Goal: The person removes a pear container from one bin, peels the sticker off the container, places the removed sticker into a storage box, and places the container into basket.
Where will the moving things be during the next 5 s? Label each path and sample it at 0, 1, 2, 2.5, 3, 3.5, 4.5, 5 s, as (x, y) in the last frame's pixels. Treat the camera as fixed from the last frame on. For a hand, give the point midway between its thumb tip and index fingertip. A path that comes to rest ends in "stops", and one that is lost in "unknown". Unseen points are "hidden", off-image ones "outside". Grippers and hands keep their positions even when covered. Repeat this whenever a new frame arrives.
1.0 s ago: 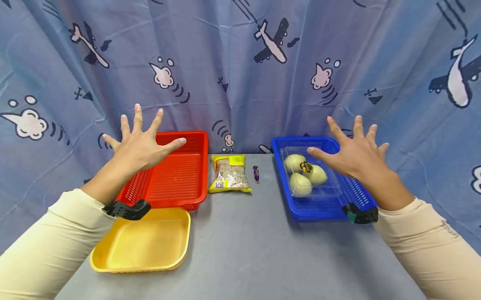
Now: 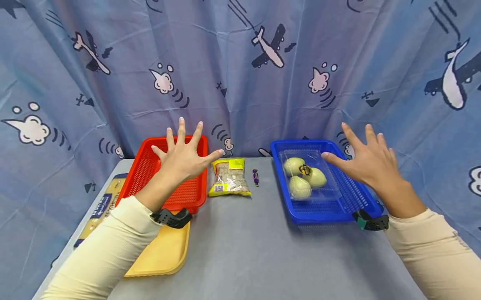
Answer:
left hand: (219, 136) (255, 156) (274, 176) (287, 184) (297, 192) (305, 196) (308, 199) (308, 199)
right hand: (343, 139) (345, 149) (345, 157) (343, 161) (339, 165) (336, 165) (335, 164) (332, 169)

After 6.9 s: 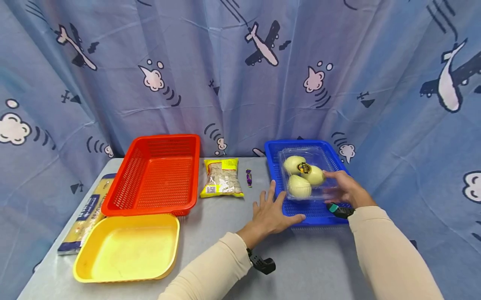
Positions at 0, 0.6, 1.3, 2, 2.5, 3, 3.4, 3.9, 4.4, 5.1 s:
clear plastic container of pears: (308, 173) (315, 168) (319, 161) (315, 158) (304, 159) (292, 165) (280, 173) (265, 188) (255, 201) (240, 214)
round black and yellow sticker: (304, 167) (312, 161) (315, 153) (312, 149) (301, 150) (290, 155) (276, 164) (262, 179) (252, 192) (237, 206)
left hand: (302, 202) (302, 203) (301, 203) (289, 182) (284, 158) (278, 162) (264, 172) (250, 188) (239, 202) (229, 218)
right hand: (334, 173) (342, 168) (347, 160) (346, 156) (336, 156) (327, 162) (316, 175) (303, 190) (293, 203) (274, 216)

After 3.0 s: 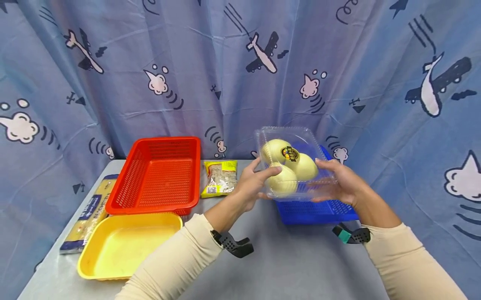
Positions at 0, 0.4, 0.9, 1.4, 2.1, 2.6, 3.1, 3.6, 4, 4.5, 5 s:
clear plastic container of pears: (292, 163) (282, 169) (268, 183) (259, 196) (244, 210) (235, 218) (232, 219) stops
round black and yellow sticker: (290, 154) (278, 162) (265, 176) (254, 189) (239, 203) (232, 211) (230, 213) stops
left hand: (278, 161) (266, 170) (252, 185) (242, 199) (231, 215) (223, 222) (220, 223) (220, 225) stops
right hand: (324, 161) (314, 172) (302, 187) (292, 199) (275, 213) (265, 220) (262, 221) (262, 221) (261, 221) (263, 217) (259, 205)

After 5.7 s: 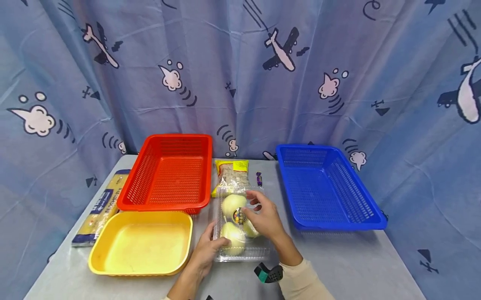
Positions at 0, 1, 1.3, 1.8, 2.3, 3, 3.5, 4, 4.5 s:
left hand: (233, 229) (234, 229) (234, 229) (233, 229) (232, 229) (230, 228) (225, 228) (215, 221) (204, 220)
right hand: (252, 200) (246, 207) (245, 208) (245, 213) (248, 210) stops

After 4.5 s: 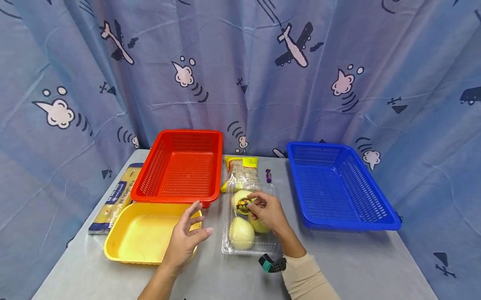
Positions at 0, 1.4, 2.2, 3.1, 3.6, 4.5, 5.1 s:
left hand: (214, 214) (163, 219) (140, 220) (135, 227) (136, 234) stops

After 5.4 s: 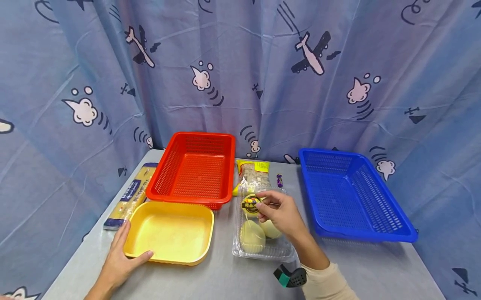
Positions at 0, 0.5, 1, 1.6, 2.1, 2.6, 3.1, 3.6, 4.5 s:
round black and yellow sticker: (252, 205) (247, 204) (234, 206) (220, 209) (208, 211) (196, 214) (187, 218) (180, 222) (171, 226)
right hand: (264, 201) (260, 201) (246, 202) (233, 205) (220, 208) (208, 210) (198, 216) (192, 219) (184, 223)

